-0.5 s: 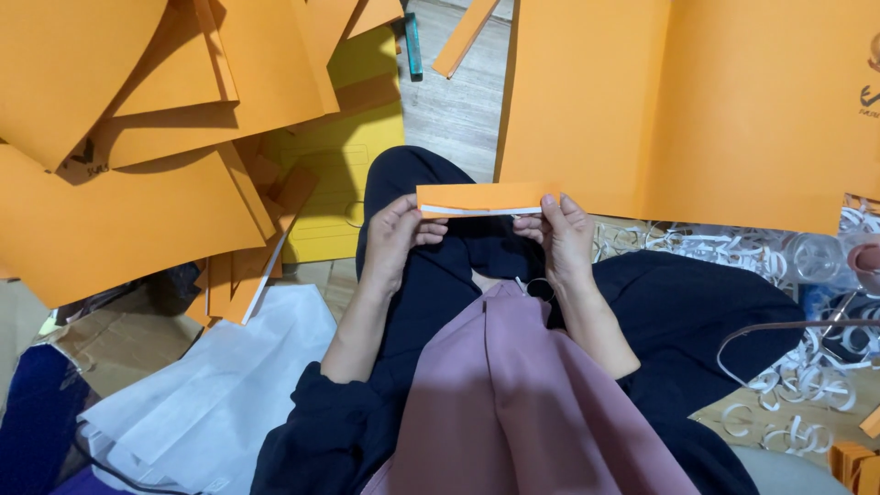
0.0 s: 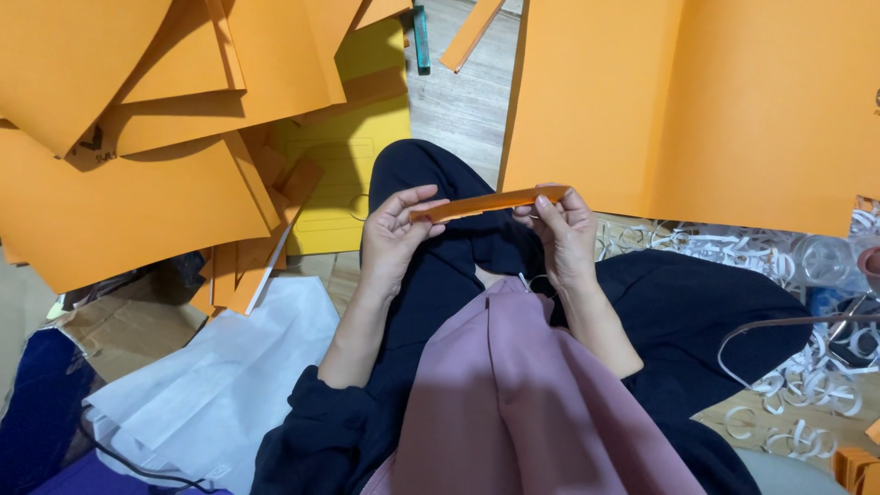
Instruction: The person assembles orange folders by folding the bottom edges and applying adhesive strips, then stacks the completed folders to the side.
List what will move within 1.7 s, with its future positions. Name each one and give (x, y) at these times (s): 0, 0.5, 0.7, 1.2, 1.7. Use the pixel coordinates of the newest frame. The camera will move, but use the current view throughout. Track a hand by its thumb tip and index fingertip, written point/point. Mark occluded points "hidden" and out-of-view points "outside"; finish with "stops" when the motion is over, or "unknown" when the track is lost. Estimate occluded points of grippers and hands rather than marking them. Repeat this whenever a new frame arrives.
folded orange paper strip: (488, 203) (444, 211) (430, 217) (454, 210) (456, 208)
thin white adhesive backing strip: (462, 218) (439, 229) (429, 237) (497, 239) (519, 218)
left hand: (431, 220)/(431, 187) (399, 226)/(392, 200) (389, 231)/(378, 202) (406, 227)/(399, 208) (402, 220)/(394, 203)
right hand: (542, 201)/(542, 188) (502, 212)/(506, 196) (479, 222)/(504, 182) (492, 237)/(489, 235) (556, 211)/(549, 210)

